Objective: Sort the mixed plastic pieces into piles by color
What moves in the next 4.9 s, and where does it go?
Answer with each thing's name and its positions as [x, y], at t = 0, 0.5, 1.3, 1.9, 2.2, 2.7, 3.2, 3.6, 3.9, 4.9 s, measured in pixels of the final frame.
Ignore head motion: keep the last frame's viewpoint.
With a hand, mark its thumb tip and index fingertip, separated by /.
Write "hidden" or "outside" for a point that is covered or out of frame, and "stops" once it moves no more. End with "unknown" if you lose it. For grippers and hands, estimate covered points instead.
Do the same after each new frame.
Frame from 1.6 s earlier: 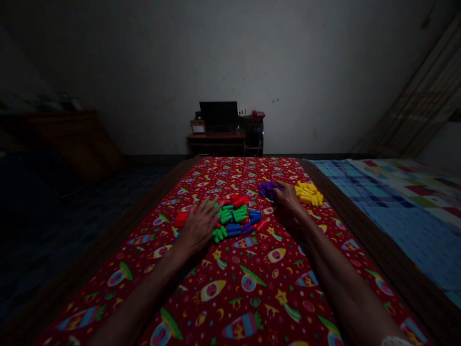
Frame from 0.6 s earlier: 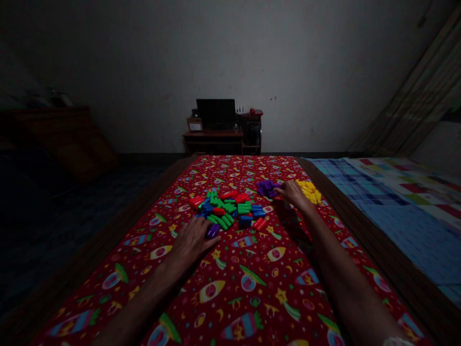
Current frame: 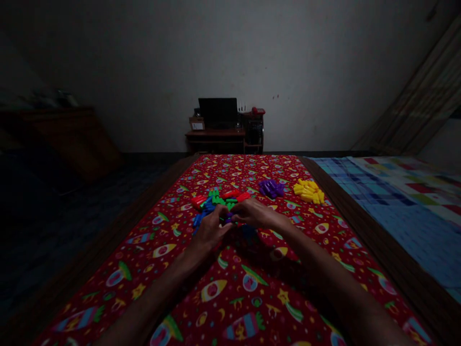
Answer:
purple plastic piece: [228, 219] [282, 189] [280, 189] hidden hidden hidden hidden hidden hidden hidden
purple plastic piece: hidden hidden [219, 184] [254, 192] [285, 181] [275, 184] [278, 184] hidden hidden hidden
red plastic piece: hidden hidden [220, 215] [220, 215] [220, 215] [220, 215] [220, 215] [220, 215] [220, 215] [257, 233]
left hand: [232, 222]/[230, 212] [232, 198]/[234, 199] [220, 183]/[216, 181] [239, 197]/[242, 188] [199, 188]/[203, 185] [198, 193]/[201, 188] [212, 185]/[217, 182] [240, 200]/[243, 201] [235, 210]/[241, 207] [251, 227]/[246, 225]
right hand: [234, 214]/[239, 219] [285, 187]/[282, 189] [284, 192]/[285, 194] [257, 189]/[257, 194] [286, 178]/[285, 181] [273, 180]/[272, 187] [244, 193]/[240, 197] [248, 205]/[244, 194] [250, 206]/[246, 201] [269, 228]/[263, 220]

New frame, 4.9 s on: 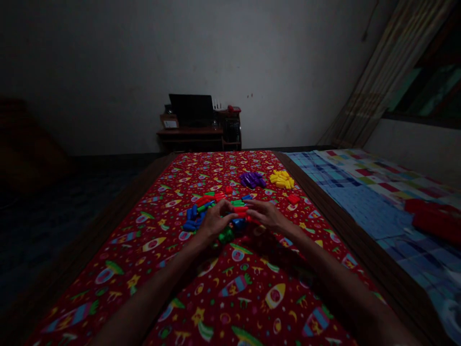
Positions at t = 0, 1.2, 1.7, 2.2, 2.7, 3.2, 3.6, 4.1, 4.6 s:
red plastic piece: [241, 211] hidden [286, 203] [286, 203] [286, 203] [286, 203] [286, 203] hidden hidden
red plastic piece: hidden hidden [242, 218] [294, 197] [296, 198] [299, 198] [299, 198] hidden hidden
red plastic piece: [220, 197] [220, 197] [220, 197] [220, 197] [220, 197] [220, 197] [252, 195] [290, 193] hidden
left hand: [235, 212]/[231, 211] [215, 225]/[220, 225] [240, 217]/[239, 210] [212, 201]/[217, 199] [169, 206]/[175, 202] stops
right hand: [251, 210]/[245, 205] [264, 212]/[259, 209] [249, 222]/[241, 212] [289, 198]/[286, 196] [282, 204]/[284, 200] [260, 205]/[256, 202] [244, 210]/[240, 208] [287, 194]/[287, 196] [229, 192]/[226, 191]

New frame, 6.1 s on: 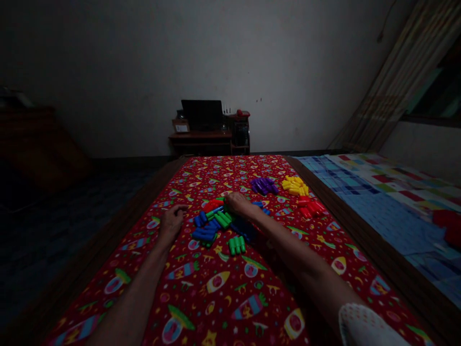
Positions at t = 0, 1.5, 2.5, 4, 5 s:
red plastic piece: [214, 204] [214, 204] [214, 204] [218, 203] [312, 202]
right hand: [230, 203]/[225, 203] [302, 195]/[308, 203] [305, 195]/[306, 202] [227, 202]/[223, 199] [315, 197]/[310, 197]

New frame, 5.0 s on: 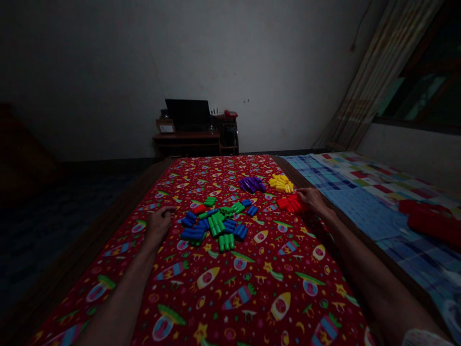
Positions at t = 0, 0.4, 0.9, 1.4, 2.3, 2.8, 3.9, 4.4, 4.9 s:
red plastic piece: [199, 210] [199, 210] [196, 208] [286, 181] [290, 193] [288, 193] hidden hidden hidden
green plastic piece: hidden hidden hidden [226, 211] [226, 211] [226, 211] [200, 214] [203, 217] [234, 204]
blue plastic piece: [241, 232] [241, 232] [241, 232] [241, 232] [241, 232] [241, 232] hidden [236, 242] [238, 242]
left hand: [169, 213]/[175, 211] [168, 213]/[176, 210] [169, 213]/[176, 211] [169, 213]/[176, 211] [169, 213]/[176, 211] [169, 213]/[176, 211] [169, 213]/[177, 210] [193, 213]/[193, 213] [201, 210]/[201, 209]
right hand: [298, 193]/[294, 193] [271, 189]/[266, 190] [199, 210]/[198, 213] [285, 183]/[281, 179] [292, 196]/[287, 195] [289, 195]/[283, 192] [204, 227]/[202, 218] [210, 218]/[206, 213] [232, 208]/[230, 204]

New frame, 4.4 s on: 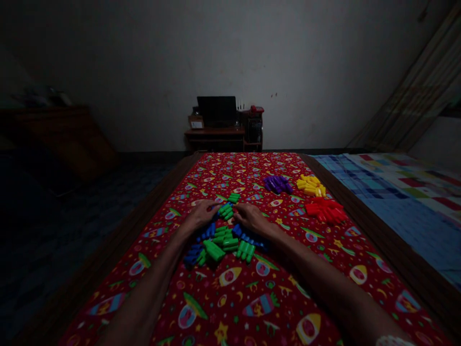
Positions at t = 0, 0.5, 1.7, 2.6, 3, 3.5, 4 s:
green plastic piece: [234, 198] [234, 198] [234, 198] [270, 197] [281, 204] [285, 204] hidden
green plastic piece: [226, 211] [257, 202] [278, 207] [280, 209] [281, 210] [281, 210] hidden
green plastic piece: [245, 251] [245, 251] [245, 251] [245, 251] [245, 251] [243, 261] [280, 219]
green plastic piece: [229, 243] [229, 243] [229, 243] [229, 243] [229, 243] [230, 237] [232, 225]
left hand: [217, 206]/[217, 206] [225, 205]/[226, 204] [239, 213]/[244, 205] [249, 215]/[248, 211] [235, 234]/[239, 224] [231, 242]/[231, 230] [227, 229]/[233, 219]
right hand: [234, 214]/[230, 209] [256, 207]/[253, 202] [276, 198]/[279, 201] [273, 202]/[268, 197] [280, 199]/[279, 201] [244, 262]/[240, 242] [269, 221]/[269, 210]

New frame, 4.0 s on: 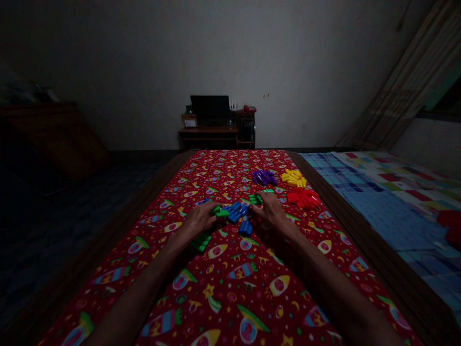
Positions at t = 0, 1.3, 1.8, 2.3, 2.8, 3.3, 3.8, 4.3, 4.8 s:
green plastic piece: [220, 212] [239, 208] [275, 199] [278, 201] hidden hidden hidden hidden hidden
green plastic piece: hidden hidden [205, 225] [216, 222] [240, 207] hidden hidden hidden hidden
green plastic piece: hidden hidden hidden hidden hidden [233, 217] [272, 187] [271, 191] hidden
green plastic piece: [202, 242] [202, 242] [202, 242] hidden hidden hidden hidden [212, 230] [249, 201]
left hand: [217, 217]/[222, 208] [238, 213]/[237, 207] [207, 228]/[207, 221] [217, 229]/[220, 212] [222, 227]/[226, 219] [230, 222]/[228, 227] [215, 238]/[217, 227] [215, 228]/[215, 212] [224, 220]/[226, 205]
right hand: [253, 208]/[253, 199] [244, 205]/[239, 201] [277, 197]/[278, 200] [244, 215]/[239, 216] [246, 207]/[245, 214] [237, 217]/[238, 225] [276, 191]/[272, 188] [275, 192]/[275, 197] [250, 202]/[247, 201]

